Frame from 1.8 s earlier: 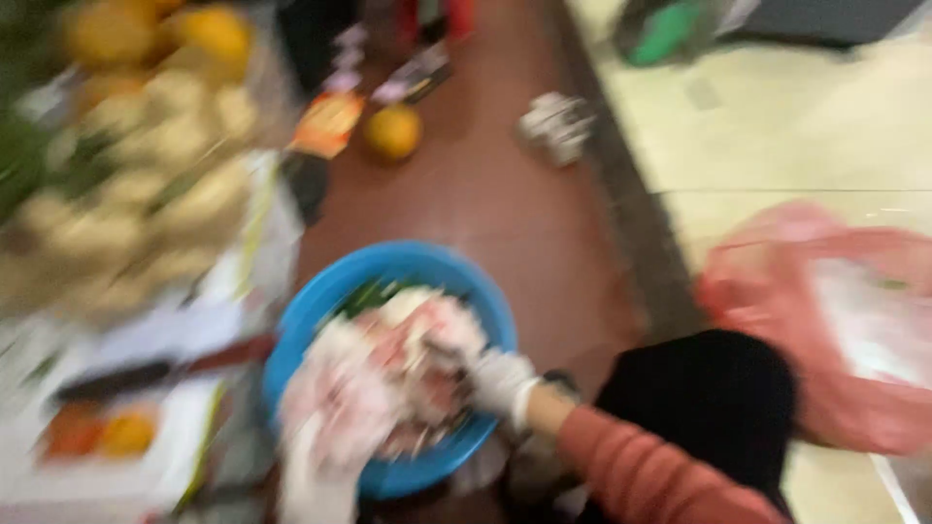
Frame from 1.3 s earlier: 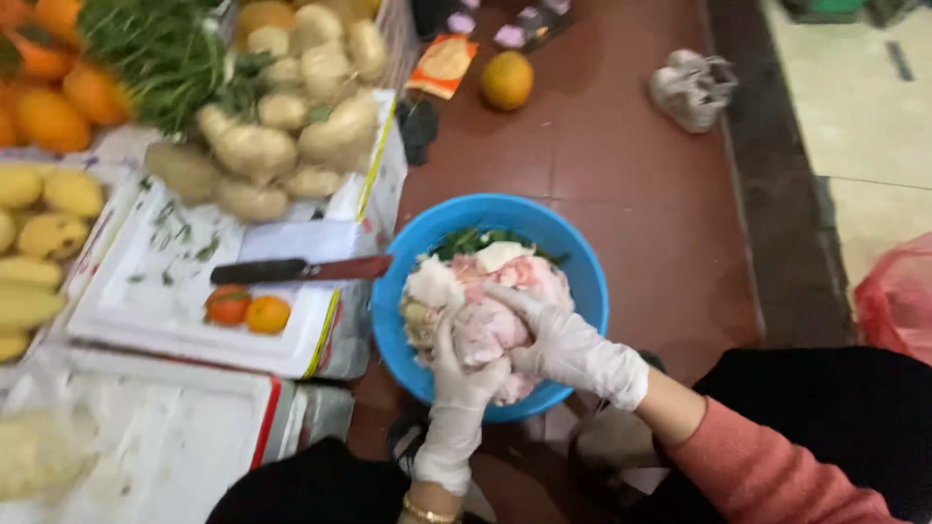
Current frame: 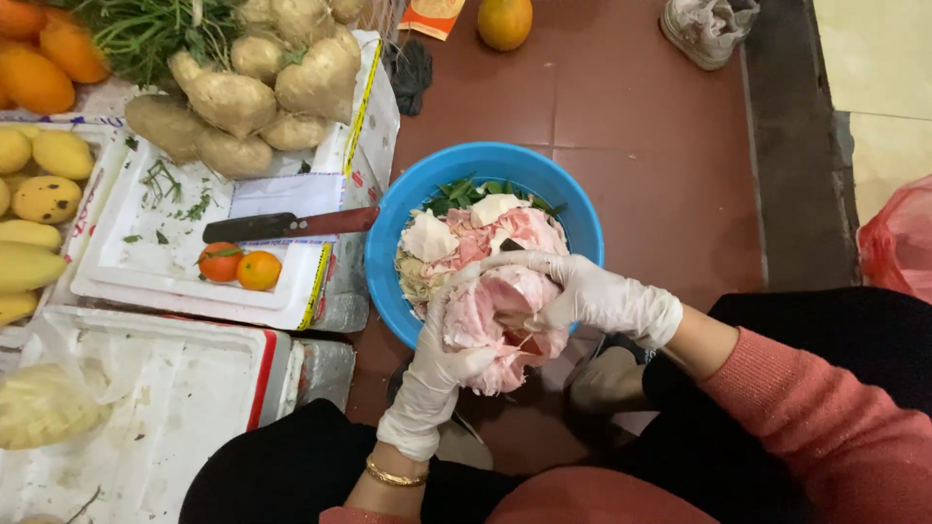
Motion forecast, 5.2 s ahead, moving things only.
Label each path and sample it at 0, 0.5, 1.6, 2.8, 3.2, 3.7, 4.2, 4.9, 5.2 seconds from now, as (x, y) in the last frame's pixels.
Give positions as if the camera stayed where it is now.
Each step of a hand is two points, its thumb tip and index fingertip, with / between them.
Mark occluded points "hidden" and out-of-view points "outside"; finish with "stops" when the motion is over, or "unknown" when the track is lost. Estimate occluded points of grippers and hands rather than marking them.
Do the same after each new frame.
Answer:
peeled pink pomelo: (502, 323) (509, 332) (499, 320) (490, 315) (491, 318) (490, 317) (486, 334) (422, 325) (438, 310)
peeled pink pomelo half: hidden hidden hidden hidden hidden hidden (520, 283) (542, 221) (517, 227)
left hand: (506, 351)/(466, 275) (483, 355)/(469, 286) (471, 340)/(457, 282) (470, 340)/(462, 285) (475, 338)/(457, 287) (469, 337)/(467, 287) (461, 339)/(456, 282) (378, 326)/(394, 277) (396, 300)/(420, 275)
right hand: (515, 348)/(477, 273) (536, 330)/(497, 275) (543, 315)/(499, 277) (511, 339)/(528, 251) (512, 338)/(523, 252) (504, 329)/(518, 240) (517, 326)/(520, 248) (543, 220)/(545, 188) (498, 241)/(491, 201)

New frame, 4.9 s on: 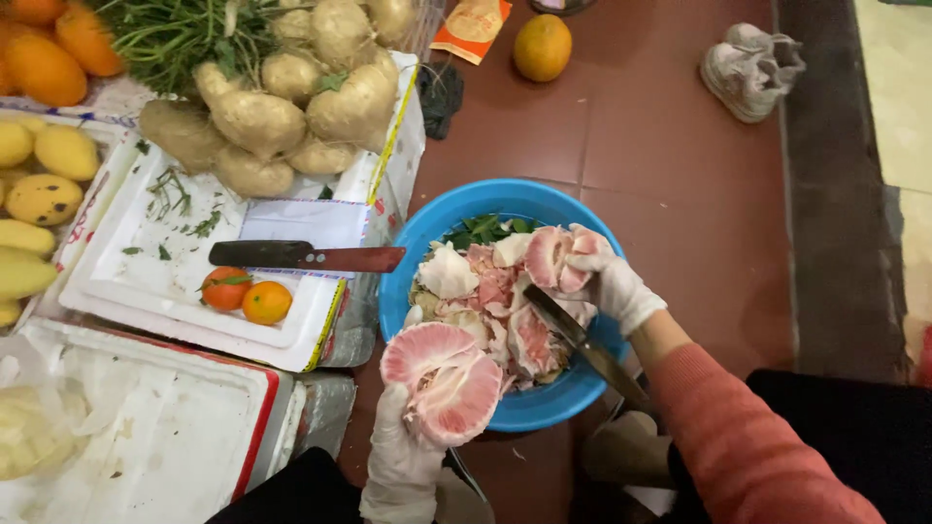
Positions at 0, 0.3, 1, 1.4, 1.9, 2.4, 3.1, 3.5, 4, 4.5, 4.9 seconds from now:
peeled pink pomelo: (443, 381) (455, 356) (491, 371) (494, 376) (510, 389) (503, 385) (501, 391) (495, 384) (511, 373) (499, 371) (462, 373)
peeled pink pomelo half: (562, 258) (538, 267) stops
left hand: (397, 382)/(414, 321) (412, 342)/(438, 314) (455, 339)/(447, 316) (459, 332)/(459, 322) (476, 336)/(476, 330) (468, 338)/(479, 334) (492, 353)/(496, 336) (468, 351)/(468, 320) (510, 362)/(507, 340) (487, 373)/(478, 342) (434, 359)/(437, 353)
right hand: (568, 261)/(571, 226) (524, 285)/(518, 240) (506, 363)/(487, 324) (518, 407)/(494, 332) (527, 387)/(504, 334) (495, 362)/(503, 323) (497, 355)/(495, 313) (494, 334)/(501, 287) (499, 363)/(501, 330) (491, 331)/(512, 335) (456, 271)/(483, 228)

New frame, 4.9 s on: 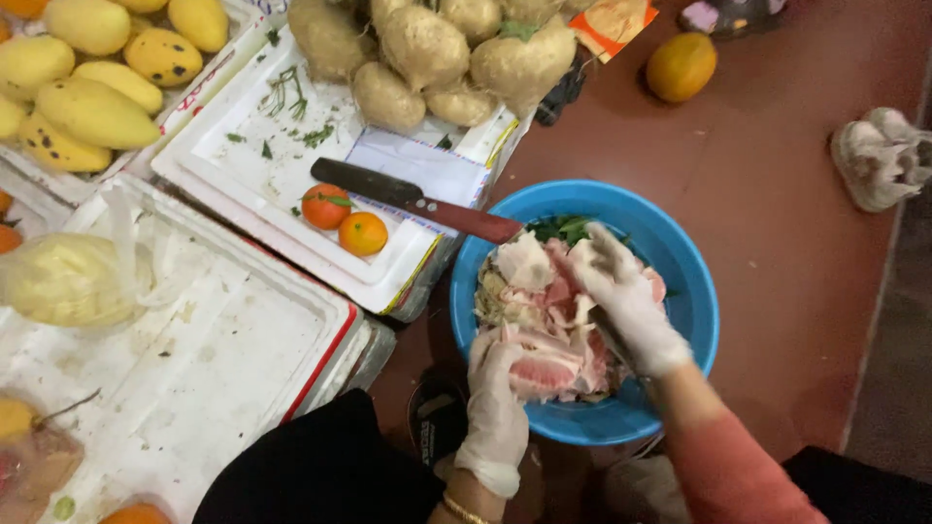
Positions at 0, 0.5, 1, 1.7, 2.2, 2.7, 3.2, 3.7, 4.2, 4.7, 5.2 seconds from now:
peeled pink pomelo: (536, 365) (562, 375) (554, 387) (563, 388) (572, 393) (564, 398) (568, 397) (570, 396) (574, 394) (619, 443) (557, 365)
left hand: (512, 343)/(515, 337) (535, 338)/(536, 314) (529, 334)/(527, 335) (547, 333)/(556, 323) (552, 338)/(549, 340) (528, 349)/(546, 326) (529, 350)/(542, 323) (531, 346)/(544, 338) (532, 348)/(553, 327) (582, 379)/(585, 390) (525, 310)/(524, 311)
right hand: (563, 262)/(589, 227) (574, 386)/(563, 336) (577, 390)/(569, 360) (575, 407)/(571, 337) (580, 343)/(578, 349) (593, 377)/(580, 340) (595, 383)/(594, 342) (602, 371)/(598, 320) (602, 364)/(594, 326) (576, 331)/(577, 333) (558, 360)/(559, 318)

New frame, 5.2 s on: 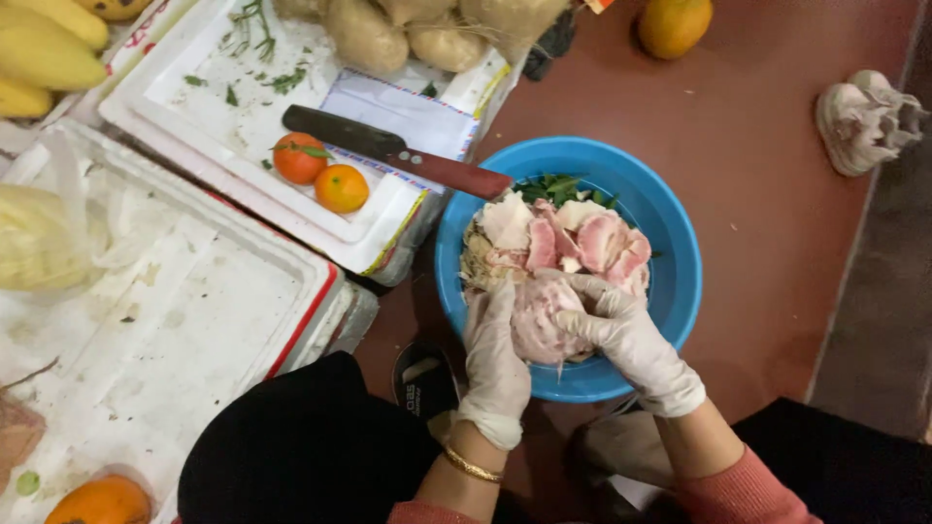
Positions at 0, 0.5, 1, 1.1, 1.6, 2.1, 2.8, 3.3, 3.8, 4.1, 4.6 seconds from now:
peeled pink pomelo: (545, 320) (556, 342) (551, 346) (563, 346) (585, 365) (562, 353) (570, 359) (536, 326) (553, 330) (555, 331) (561, 334)
left hand: (513, 265)/(511, 267) (534, 298)/(529, 295) (533, 285)/(534, 285) (540, 285)/(532, 281) (570, 310)/(564, 312) (532, 297)/(540, 299) (551, 310)/(548, 324) (513, 286)/(519, 282) (541, 299)/(533, 289) (537, 288)/(531, 286) (548, 292)/(544, 290)
right hand: (547, 315)/(547, 274) (581, 337)/(574, 296) (570, 400)/(588, 299) (590, 387)/(603, 290) (591, 314)/(584, 303) (592, 313)/(591, 271) (580, 303)/(575, 285) (569, 237)/(586, 218) (563, 322)/(557, 299) (547, 367)/(560, 293) (562, 346)/(559, 285)

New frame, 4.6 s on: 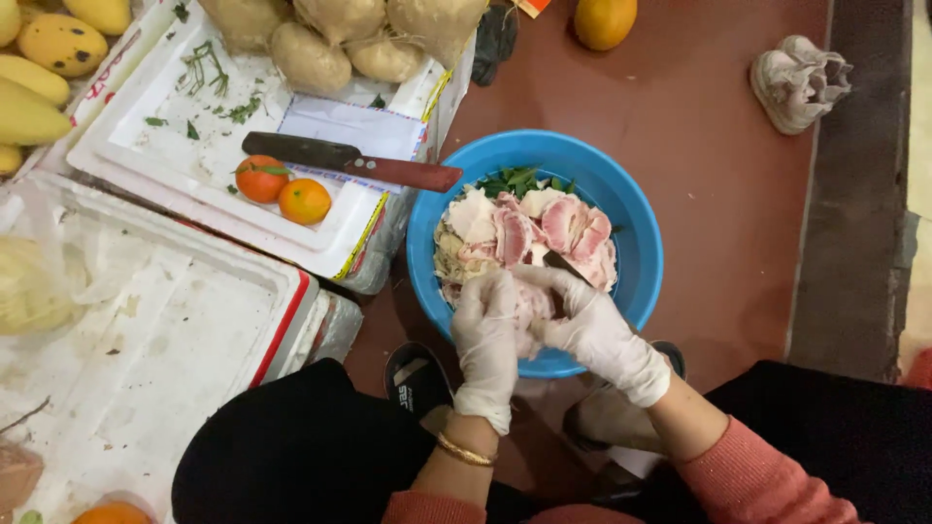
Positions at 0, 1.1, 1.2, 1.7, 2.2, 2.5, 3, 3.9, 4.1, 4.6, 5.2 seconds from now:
peeled pink pomelo: (524, 313) (526, 322) (533, 321) (535, 343) (506, 299) (508, 295) (500, 303) (519, 307) (516, 297) (519, 305) (545, 330)
left hand: (507, 275)/(504, 274) (507, 274)/(510, 277) (500, 270)/(509, 276) (499, 278)/(503, 278) (480, 260)/(472, 246) (479, 271)/(494, 239) (481, 264)/(489, 249) (488, 281)/(507, 269) (494, 277)/(498, 253) (541, 317)/(522, 256) (534, 331)/(522, 281)
right hand: (526, 323)/(516, 266) (543, 275)/(537, 249) (550, 266)/(543, 246) (537, 263)/(533, 262) (506, 280)/(506, 257) (508, 289)/(509, 270) (512, 327)/(505, 252) (526, 273)/(521, 266) (533, 314)/(526, 251) (530, 332)/(513, 274) (567, 328)/(536, 273)

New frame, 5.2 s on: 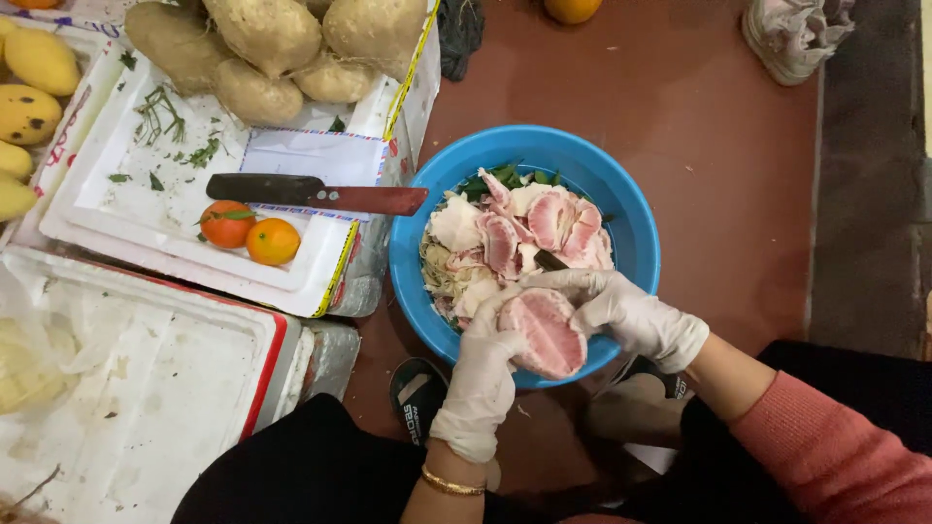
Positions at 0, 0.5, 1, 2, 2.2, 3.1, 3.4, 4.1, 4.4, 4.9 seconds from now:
peeled pink pomelo: (542, 332) (482, 303) (491, 241) (479, 236) stops
peeled pink pomelo half: (564, 226) (564, 226) (558, 222) (487, 314) (489, 322) (420, 375) (415, 384) (420, 383) (435, 384) (470, 370)
left hand: (529, 335)/(514, 283) (482, 275)/(474, 265) (494, 244)/(472, 216) (451, 273)/(450, 251) (456, 265)/(449, 252) (383, 309)/(394, 318) (379, 323)/(383, 327) (382, 330)/(389, 338) (384, 332)/(402, 325) (441, 318)/(437, 322)
right hand: (561, 332)/(525, 275) (560, 261)/(549, 239) (562, 217)/(601, 186) (510, 295)/(497, 272) (506, 310)/(495, 278) (448, 430)/(392, 320) (388, 422)/(347, 354) (421, 368)/(416, 324) (435, 338)/(425, 312) (424, 318)/(430, 314)

